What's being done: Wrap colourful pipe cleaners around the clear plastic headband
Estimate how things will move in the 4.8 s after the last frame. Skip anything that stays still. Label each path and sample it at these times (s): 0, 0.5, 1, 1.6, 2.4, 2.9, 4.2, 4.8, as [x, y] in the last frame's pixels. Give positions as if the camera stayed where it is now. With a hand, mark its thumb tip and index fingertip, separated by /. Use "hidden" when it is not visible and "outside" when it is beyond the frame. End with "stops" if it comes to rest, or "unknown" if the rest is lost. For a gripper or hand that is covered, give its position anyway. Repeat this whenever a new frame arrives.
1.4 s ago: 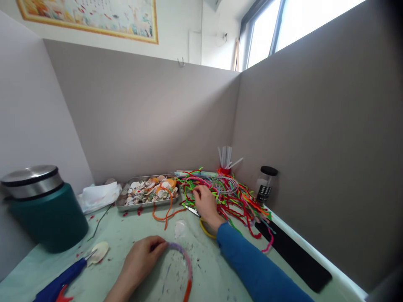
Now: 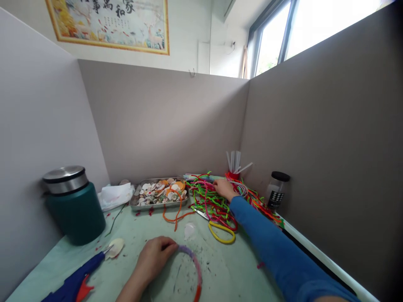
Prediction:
red pipe cleaner: hidden hidden hidden hidden [226, 162] hidden [227, 159] [235, 168]
pale pink pipe cleaner: hidden [213, 165] [217, 178] hidden hidden hidden hidden hidden
right hand: [214, 184]/[213, 185] [222, 163]/[223, 164] [223, 180]/[223, 179] [217, 178]/[218, 180] [224, 163]/[222, 166] [211, 184]/[214, 186] [218, 166]/[219, 165] [224, 167]/[225, 166]

